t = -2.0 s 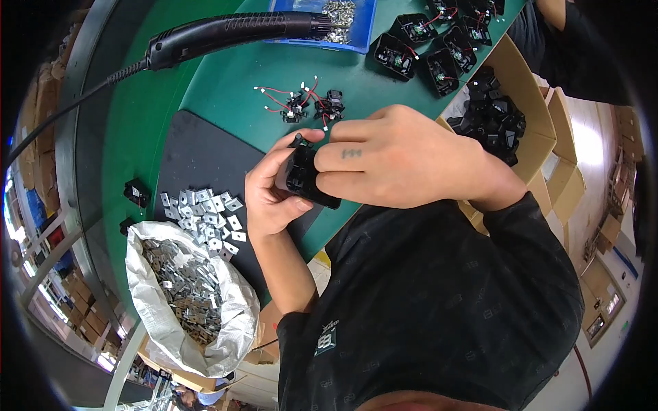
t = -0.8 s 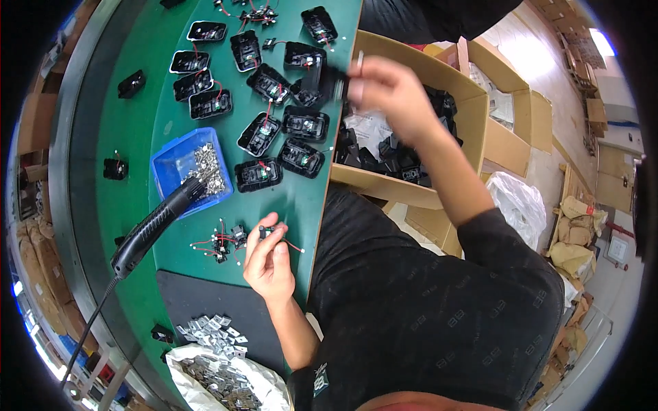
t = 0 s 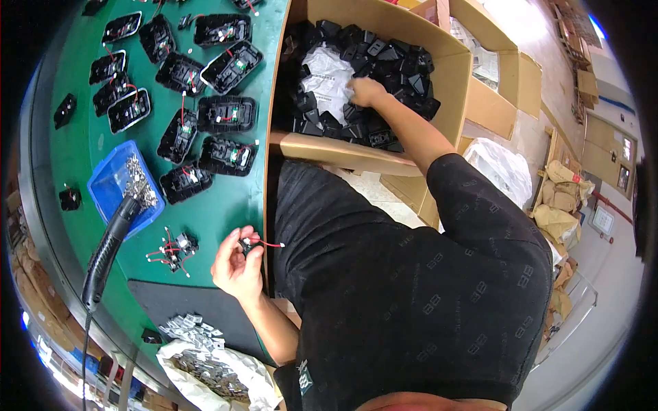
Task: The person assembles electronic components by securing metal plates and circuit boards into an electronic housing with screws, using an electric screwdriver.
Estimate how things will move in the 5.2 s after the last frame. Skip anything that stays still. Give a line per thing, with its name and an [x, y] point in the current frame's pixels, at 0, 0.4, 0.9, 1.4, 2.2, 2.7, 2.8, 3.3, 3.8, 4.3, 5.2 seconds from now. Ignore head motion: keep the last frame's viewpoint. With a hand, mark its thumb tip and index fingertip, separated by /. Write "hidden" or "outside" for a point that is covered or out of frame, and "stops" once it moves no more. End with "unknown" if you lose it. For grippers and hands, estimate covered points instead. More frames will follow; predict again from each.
black plastic housing: hidden hidden [204, 307] [198, 303] [199, 333] [218, 333] [217, 334] [228, 336] [224, 325] [201, 299] [93, 183]
small circuit board with red wire: [249, 245] [239, 250] [265, 301] [235, 297] [220, 306] [221, 309] [222, 310] [227, 315] [222, 296] [220, 255] hidden
left hand: [259, 246]/[232, 230] [250, 257]/[227, 240] [277, 311]/[260, 293] [242, 310]/[234, 273] [235, 321]/[204, 298] [254, 296]/[222, 321] [249, 298]/[224, 323] [254, 297]/[230, 324] [254, 282]/[224, 310] [242, 255]/[199, 265] [242, 270]/[240, 266]
right hand: [352, 95]/[349, 88] [356, 85]/[357, 75] [236, 282]/[219, 268] [254, 295]/[243, 297] [226, 305]/[222, 300] [229, 307]/[220, 299] [230, 308]/[220, 301] [235, 309]/[219, 304] [232, 299]/[208, 283] [221, 238]/[203, 240] [119, 167]/[129, 138]

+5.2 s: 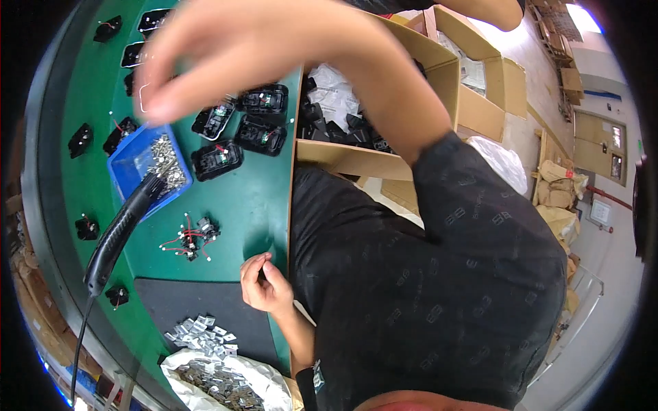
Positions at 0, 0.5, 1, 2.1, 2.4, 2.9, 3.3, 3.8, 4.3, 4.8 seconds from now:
black plastic housing: hidden hidden [331, 227] [262, 303] [252, 294] [249, 291] [250, 295] [253, 289] [256, 291] [242, 292]
small circuit board with red wire: [208, 230] [208, 230] [208, 230] [234, 258] [241, 281] [234, 283] [234, 288] [240, 285] [235, 285] [230, 286]
left hand: [262, 262]/[261, 257] [275, 251]/[275, 248] [331, 240]/[307, 224] [281, 288]/[234, 276] [276, 283]/[229, 292] [271, 274]/[229, 300] [271, 274]/[229, 304] [257, 269]/[234, 293] [256, 275]/[234, 295] [249, 275]/[214, 290]
right hand: [175, 114]/[177, 102] [358, 124]/[365, 116] [331, 223]/[336, 213] [243, 261]/[223, 252] [255, 284]/[235, 274] [238, 283]/[230, 273] [239, 283]/[224, 278] [243, 281]/[229, 273] [246, 279]/[234, 271] [234, 282]/[232, 273]

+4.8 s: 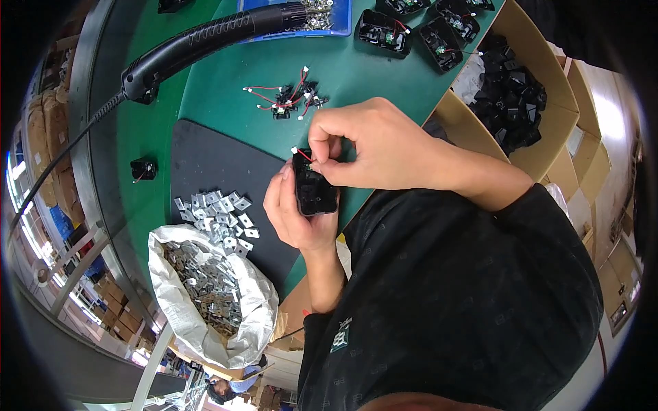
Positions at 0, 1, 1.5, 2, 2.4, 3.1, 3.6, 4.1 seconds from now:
black plastic housing: [315, 185] [329, 181] outside outside hidden hidden hidden hidden
black plastic housing: [144, 169] [144, 169] [144, 169] [144, 169] [144, 169] [211, 171] [204, 171] [204, 171]
small circuit board with red wire: [316, 169] [331, 165] hidden hidden hidden hidden hidden hidden
black electric screwdriver: [208, 37] [208, 37] [208, 37] [208, 37] [208, 37] hidden outside outside
left hand: [329, 172]/[286, 167] [360, 174]/[308, 152] [231, 136]/[214, 120] [197, 145]/[189, 135] [166, 177]/[132, 188] [247, 171]/[180, 165] [215, 203]/[205, 202] [207, 205]/[202, 207]
right hand: [323, 167]/[330, 155] [346, 149]/[327, 132] outside outside [234, 59]/[182, 16] unknown

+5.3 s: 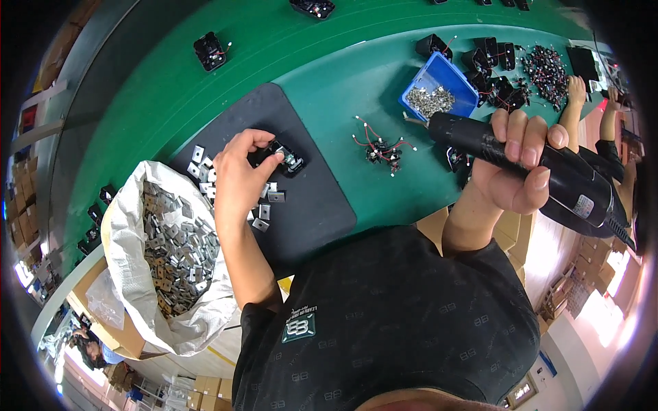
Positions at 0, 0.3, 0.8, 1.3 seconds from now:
black electric screwdriver: [519, 159] [500, 180] [463, 236] [439, 266]
small silver screws: [407, 117] [355, 148] [324, 208] [303, 233]
left hand: [278, 154]/[268, 138] [280, 154]/[272, 134] [333, 208]/[323, 181] [329, 224]/[313, 208]
right hand: [538, 183]/[558, 134] [525, 223]/[551, 158] [494, 307]/[529, 251] [473, 340]/[513, 299]

